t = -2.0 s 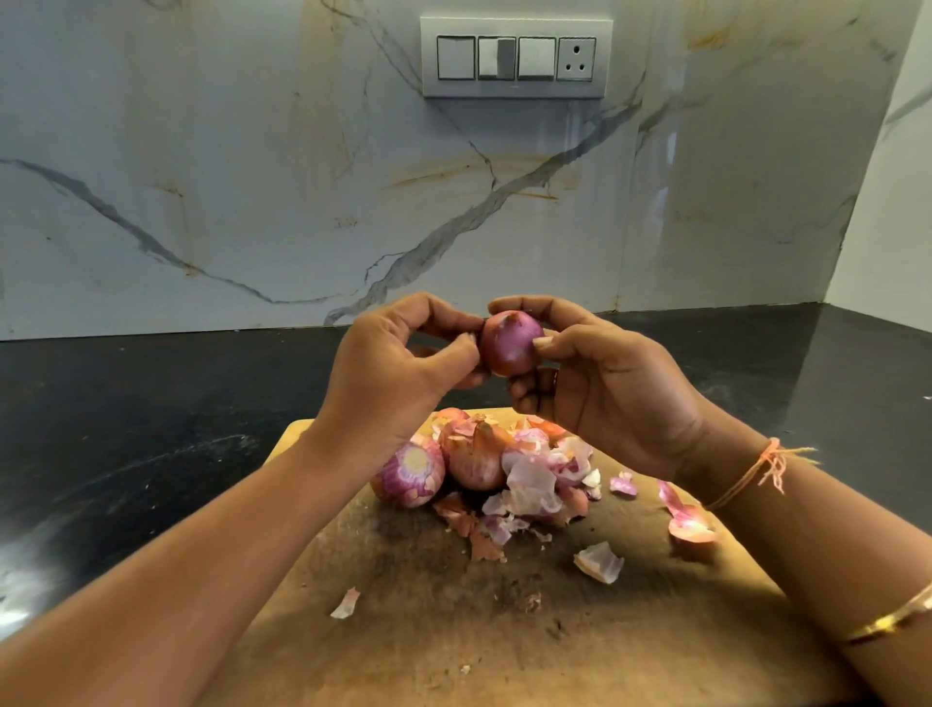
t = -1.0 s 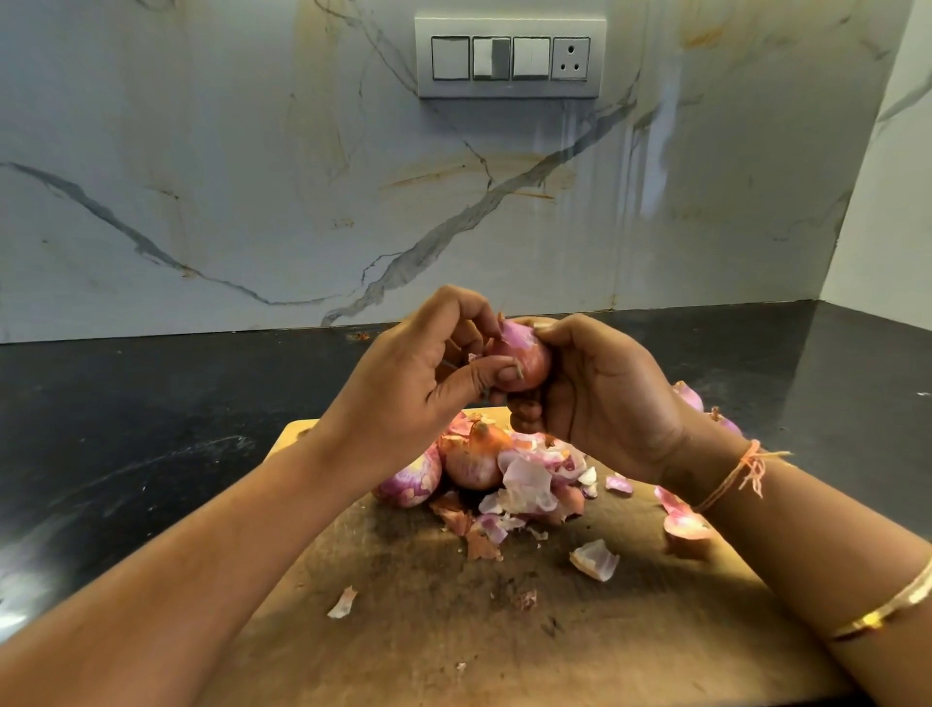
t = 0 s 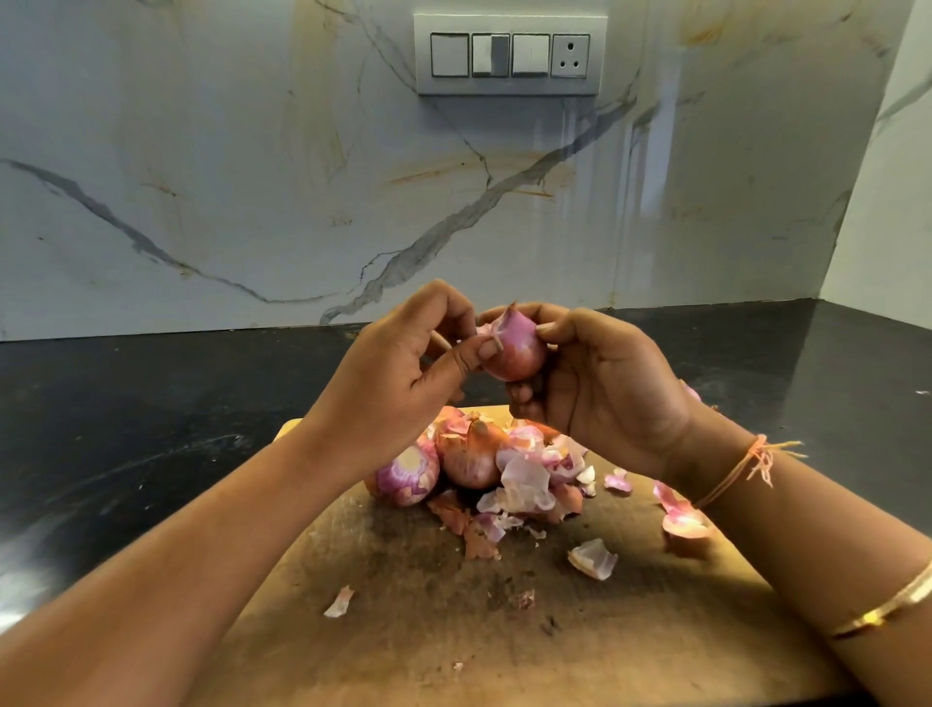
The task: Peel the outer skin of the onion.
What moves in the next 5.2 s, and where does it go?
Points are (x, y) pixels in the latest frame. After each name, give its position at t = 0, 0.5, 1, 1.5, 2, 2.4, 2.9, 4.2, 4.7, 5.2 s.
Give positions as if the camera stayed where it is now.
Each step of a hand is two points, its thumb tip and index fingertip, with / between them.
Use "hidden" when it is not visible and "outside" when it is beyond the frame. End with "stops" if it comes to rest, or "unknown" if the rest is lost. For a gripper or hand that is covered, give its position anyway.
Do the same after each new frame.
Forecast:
small red onion: (514, 347) (512, 345) (516, 345) (507, 347) (502, 351) (496, 343) (499, 356) (496, 364) stops
left hand: (505, 339)/(477, 337) (494, 336)/(486, 334) (486, 338)/(489, 321) (494, 345)/(494, 329) (503, 352)/(494, 330) (497, 346)/(483, 325) (500, 362)/(482, 347) (494, 355)/(476, 352) (491, 355)/(471, 360) (481, 356)/(473, 362)
right hand: (526, 334)/(475, 326) (511, 336)/(481, 322) (533, 337)/(487, 326) (509, 355)/(472, 297) (488, 384)/(483, 308) (483, 378)/(488, 317) (492, 392)/(477, 330) (488, 400)/(469, 335) stops

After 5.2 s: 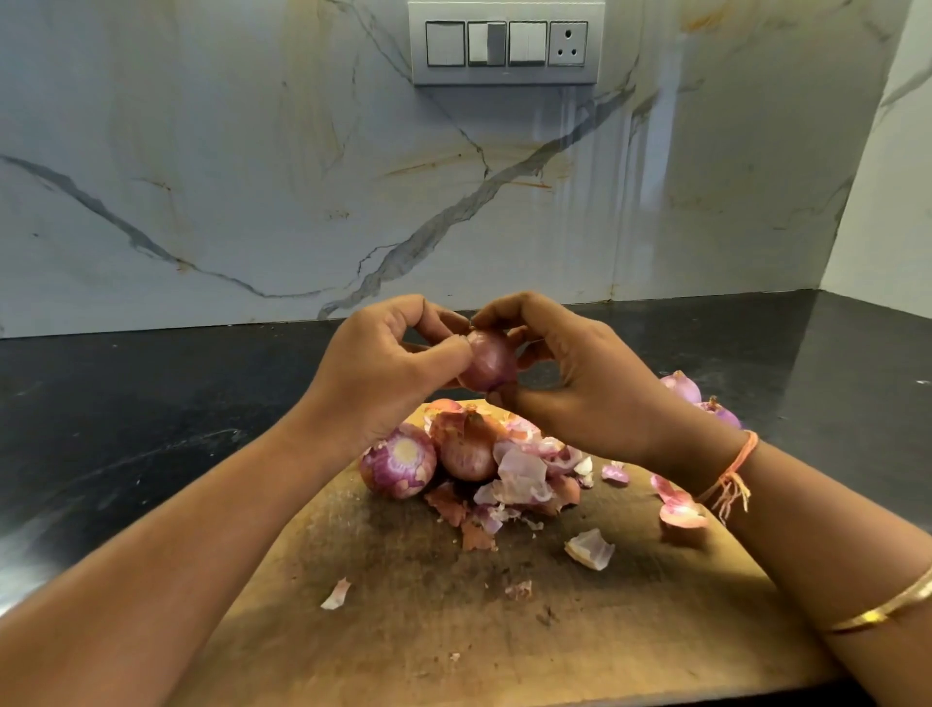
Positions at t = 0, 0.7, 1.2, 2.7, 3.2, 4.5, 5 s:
small red onion: (488, 360) (492, 345) (495, 337) (497, 329) (499, 332) (507, 336) (507, 341)
left hand: (476, 347)/(469, 353) (448, 333)/(454, 307) (492, 368)/(492, 312) (487, 359)/(490, 295) (489, 353)/(490, 296) (490, 351)/(482, 330) (492, 355)/(481, 335)
right hand: (483, 395)/(467, 325) (490, 382)/(482, 321) (505, 348)/(483, 330) (507, 358)/(474, 311) (518, 284)/(477, 353) (530, 289)/(481, 362) (528, 294)/(484, 364)

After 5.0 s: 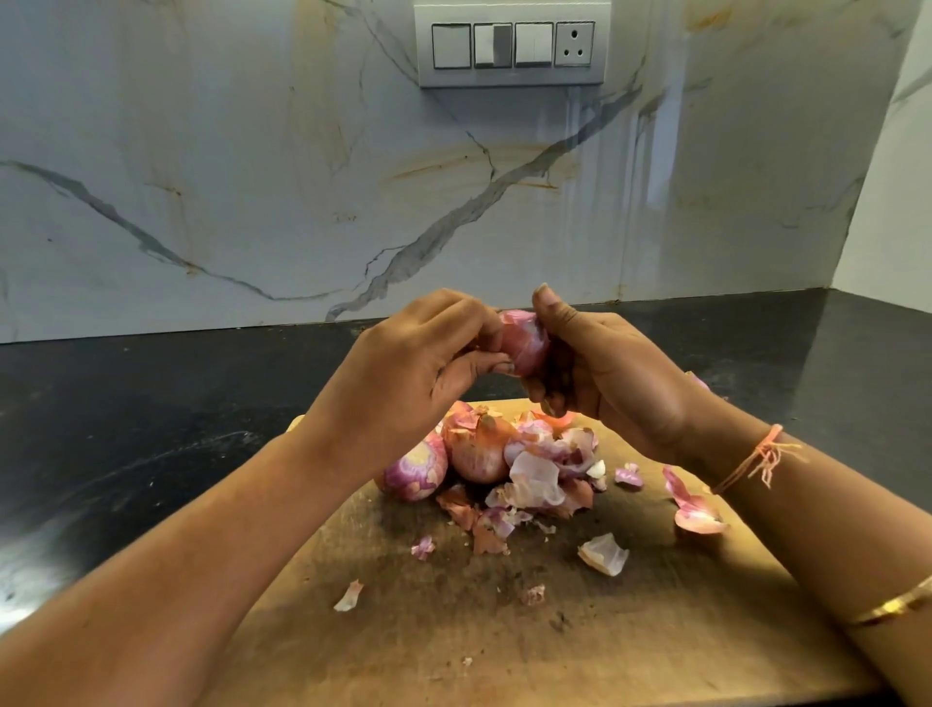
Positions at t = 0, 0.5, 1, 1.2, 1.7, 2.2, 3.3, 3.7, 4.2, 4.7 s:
left hand: (502, 357)/(491, 337) (506, 359)/(494, 344) (507, 362)/(512, 316) (506, 357)/(499, 339) (487, 349)/(478, 331) (485, 334)/(480, 344) (458, 340)/(461, 324) (504, 357)/(507, 313) (512, 358)/(503, 321) (510, 354)/(501, 334)
right hand: (538, 296)/(493, 366) (534, 294)/(502, 374) (530, 297)/(504, 378) (534, 292)/(504, 373) (526, 316)/(505, 324) (508, 335)/(509, 313) (504, 344)/(502, 314) (532, 327)/(492, 347) (537, 328)/(492, 350) (541, 324)/(491, 347)

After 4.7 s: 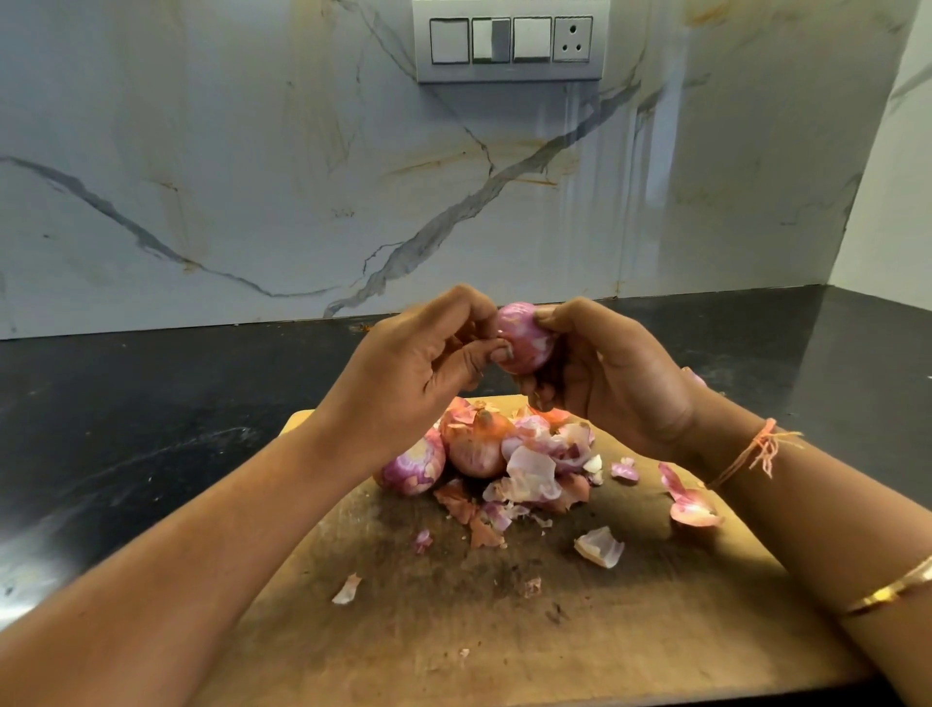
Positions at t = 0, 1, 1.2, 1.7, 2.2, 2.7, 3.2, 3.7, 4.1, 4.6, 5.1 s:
small red onion: (521, 338) (521, 340) (547, 312) (521, 342) (533, 320) (523, 333) stops
left hand: (508, 349)/(498, 329) (487, 326)/(493, 313) (490, 339)/(493, 335) (494, 331)/(499, 319) (506, 355)/(482, 373) (513, 358)/(506, 302) (509, 355)/(511, 288) (519, 353)/(502, 303) (509, 343)/(499, 307) (508, 336)/(500, 303) (520, 342)/(505, 264)
right hand: (538, 319)/(489, 343) (532, 321)/(489, 334) (560, 296)/(516, 323) (525, 318)/(489, 350) (541, 306)/(510, 324) (541, 333)/(487, 333) (539, 330)/(484, 330) (540, 329)/(485, 331) (542, 323)/(487, 343) (535, 311)/(488, 352) (532, 308)/(480, 349)

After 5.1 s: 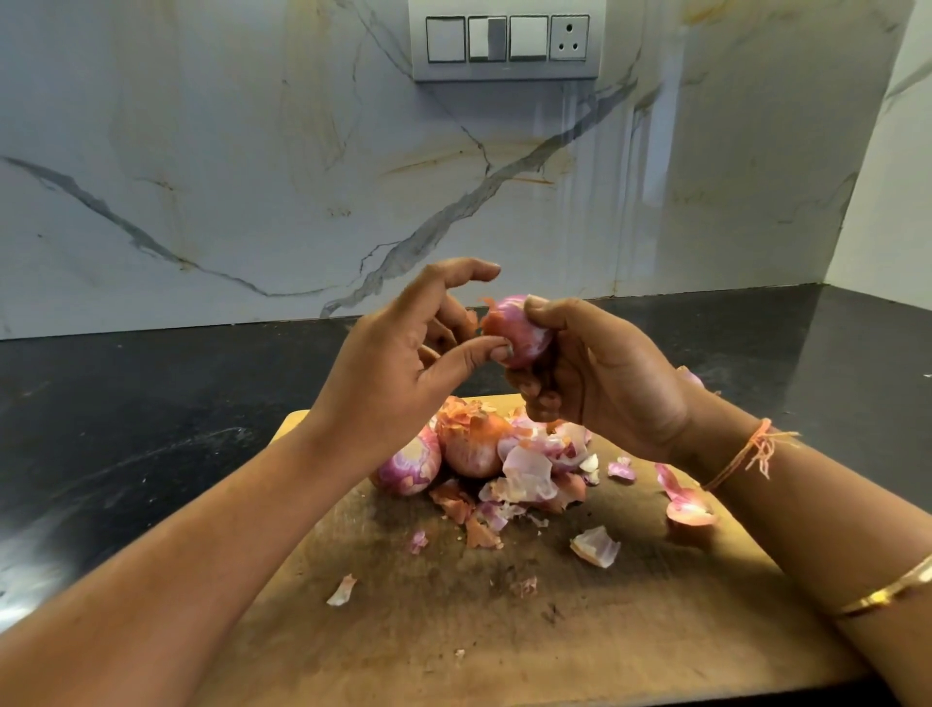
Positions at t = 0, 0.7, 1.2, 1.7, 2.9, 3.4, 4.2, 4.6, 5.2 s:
small red onion: (517, 331) (521, 341) (545, 315) (523, 340) (517, 327) stops
left hand: (516, 342)/(500, 263) (499, 341)/(496, 328) (487, 356)/(499, 347) (489, 343)/(489, 337) (502, 342)/(500, 295) (497, 342)/(496, 312) (501, 343)/(499, 296) (494, 338)/(487, 323) (492, 345)/(479, 339)
right hand: (528, 307)/(476, 348) (504, 317)/(487, 351) (548, 294)/(518, 334) (520, 317)/(491, 352) (527, 302)/(489, 353) (526, 301)/(491, 354) (527, 302)/(498, 364) (519, 301)/(483, 343) (530, 310)/(501, 311)

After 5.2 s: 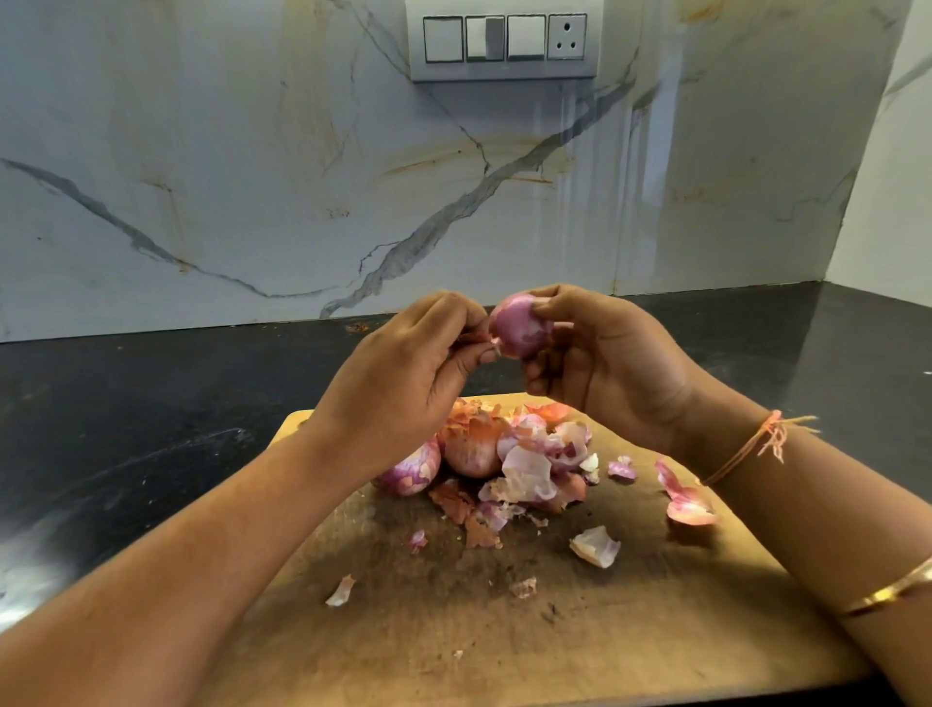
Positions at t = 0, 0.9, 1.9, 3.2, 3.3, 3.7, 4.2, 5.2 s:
small red onion: (521, 327) (528, 339) (522, 345) (514, 334) (511, 332) (506, 329) (541, 315) (517, 350)
left hand: (489, 344)/(477, 339) (503, 360)/(497, 330) (487, 339)/(478, 315) (502, 353)/(493, 336) (505, 347)/(485, 330) (485, 336)/(482, 334) (484, 332)/(479, 318) (511, 373)/(518, 309)
right hand: (527, 310)/(499, 311) (533, 317)/(494, 327) (523, 317)/(495, 330) (528, 276)/(480, 330) (535, 269)/(476, 323) (522, 310)/(477, 312) (543, 284)/(519, 286) (514, 306)/(485, 343)

